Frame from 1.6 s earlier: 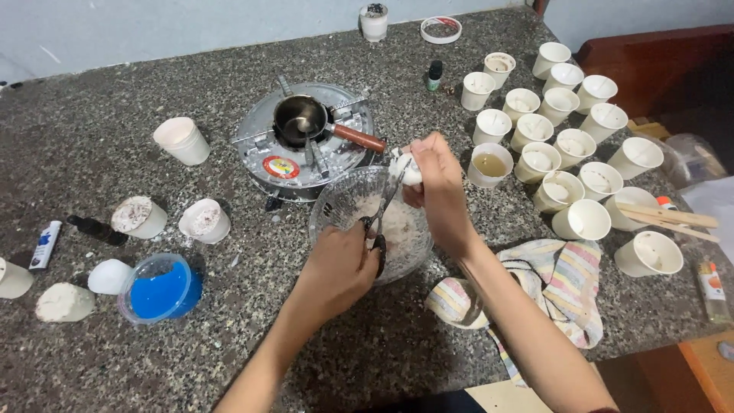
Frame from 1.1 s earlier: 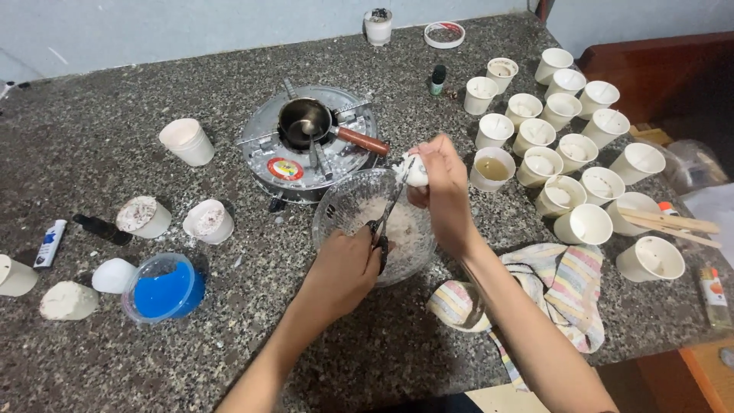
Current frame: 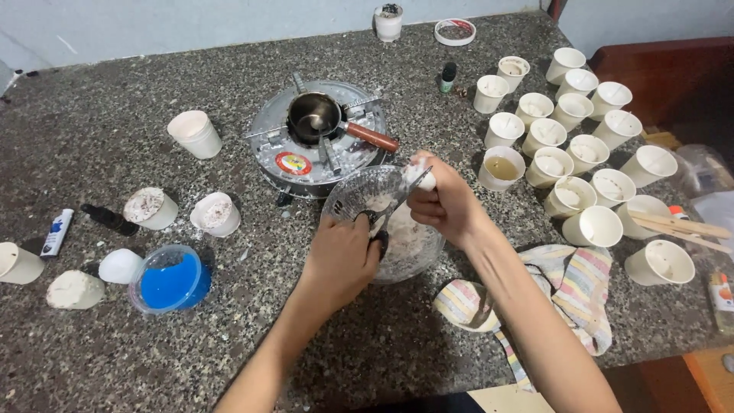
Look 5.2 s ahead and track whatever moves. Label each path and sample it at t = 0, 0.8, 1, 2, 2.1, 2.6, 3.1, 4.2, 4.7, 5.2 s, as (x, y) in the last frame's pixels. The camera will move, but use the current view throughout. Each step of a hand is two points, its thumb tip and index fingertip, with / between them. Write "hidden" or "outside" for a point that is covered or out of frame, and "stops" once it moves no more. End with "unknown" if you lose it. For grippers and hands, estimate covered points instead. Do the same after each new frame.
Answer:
small white wax candle piece: (421, 177) (410, 167) (413, 166) (422, 160) (419, 160) (419, 165) (430, 157) (417, 165) (416, 165) (426, 157)
left hand: (380, 241)/(365, 240) (378, 238)/(370, 227) (382, 239)/(367, 221) (382, 238)/(375, 246) (379, 238)/(372, 246) (385, 240)/(376, 232) (381, 237)/(372, 238) (375, 235)/(363, 229) (379, 239)/(368, 241) (376, 236)/(364, 246)
right hand: (410, 163)/(424, 178) (418, 148)/(408, 165) (421, 145)/(414, 164) (439, 149)/(424, 157) (438, 147)/(423, 155) (424, 154)/(414, 162) (432, 149)/(428, 156) (415, 160)/(412, 167) (416, 160)/(410, 165) (424, 148)/(421, 152)

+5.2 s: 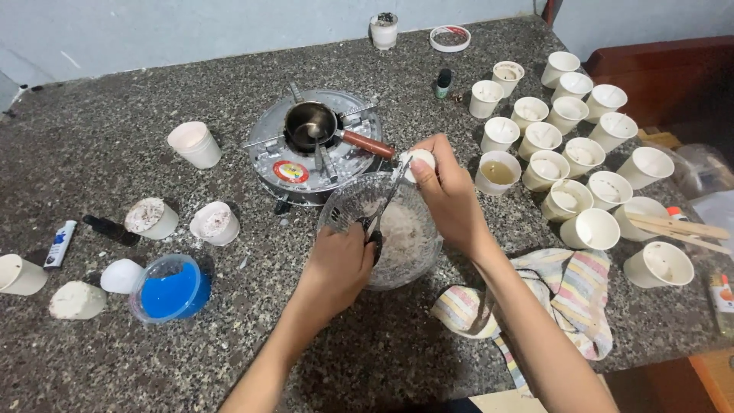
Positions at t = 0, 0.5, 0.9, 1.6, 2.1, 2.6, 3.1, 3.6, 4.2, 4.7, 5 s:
left hand: (372, 243)/(361, 252) (376, 246)/(364, 243) (371, 247)/(358, 249) (379, 255)/(365, 245) (374, 249)/(363, 249) (380, 250)/(356, 222) (374, 250)/(357, 226) (380, 247)/(362, 226) (377, 244)/(362, 225) (369, 239)/(357, 222) (373, 241)/(360, 228)
right hand: (416, 155)/(413, 159) (409, 161)/(400, 163) (409, 162)/(401, 167) (414, 174)/(412, 190) (419, 164)/(421, 188) (422, 164)/(408, 175) (418, 172)/(410, 177) (432, 160)/(418, 158) (424, 170)/(423, 152) (405, 193)/(417, 153) (410, 177)/(413, 164)

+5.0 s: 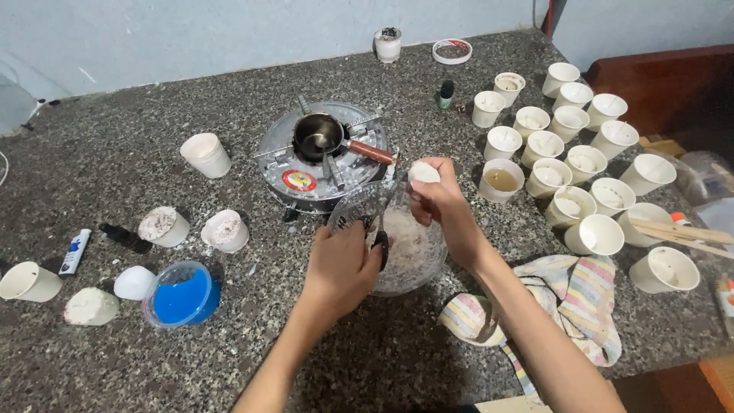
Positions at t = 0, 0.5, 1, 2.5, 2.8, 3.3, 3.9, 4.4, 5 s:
left hand: (379, 247)/(366, 235) (386, 253)/(366, 237) (395, 258)/(371, 244) (381, 252)/(365, 243) (378, 249)/(365, 251) (385, 257)/(362, 238) (384, 254)/(373, 258) (388, 256)/(366, 231) (381, 243)/(369, 224)
right hand: (415, 184)/(418, 171) (434, 165)/(420, 169) (432, 181)/(421, 184) (431, 176)/(423, 172) (430, 174)/(423, 170) (427, 178)/(420, 173) (434, 170)/(432, 171) (426, 176)/(422, 176) (436, 175)/(427, 171)

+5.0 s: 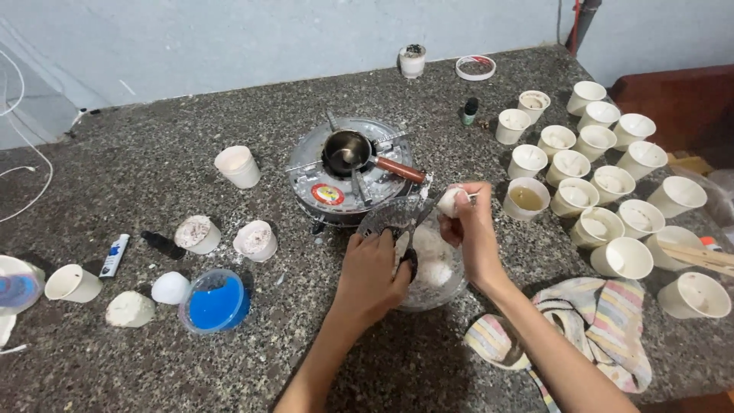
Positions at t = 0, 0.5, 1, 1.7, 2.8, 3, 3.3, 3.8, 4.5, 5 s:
left hand: (406, 258)/(394, 238) (407, 266)/(384, 273) (413, 274)/(396, 279) (408, 269)/(398, 277) (411, 269)/(406, 263) (408, 266)/(401, 270) (409, 271)/(402, 262) (407, 270)/(401, 268) (407, 270)/(398, 278) (404, 268)/(396, 279)
right hand: (465, 194)/(455, 190) (463, 192)/(449, 193) (451, 208)/(449, 211) (457, 198)/(461, 201) (448, 205)/(448, 202) (449, 205)/(447, 204) (445, 204)/(445, 201) (449, 200)/(450, 201) (462, 188)/(443, 182) (443, 202)/(446, 208)

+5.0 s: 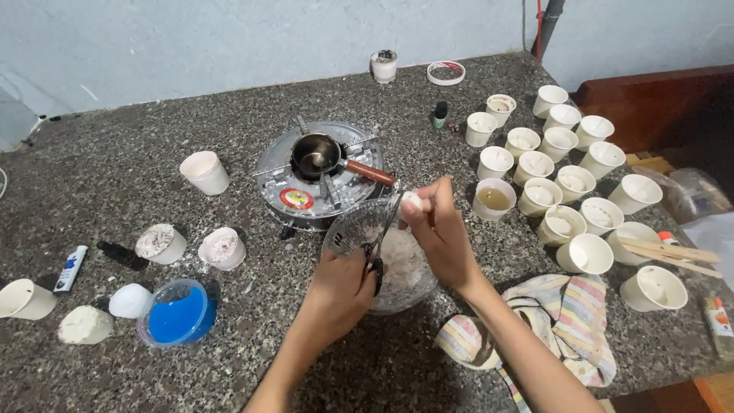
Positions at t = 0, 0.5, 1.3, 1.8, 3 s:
right hand: (406, 203)/(411, 209) (409, 203)/(416, 208) (419, 195)/(426, 197) (405, 213)/(405, 204) (415, 200)/(416, 204)

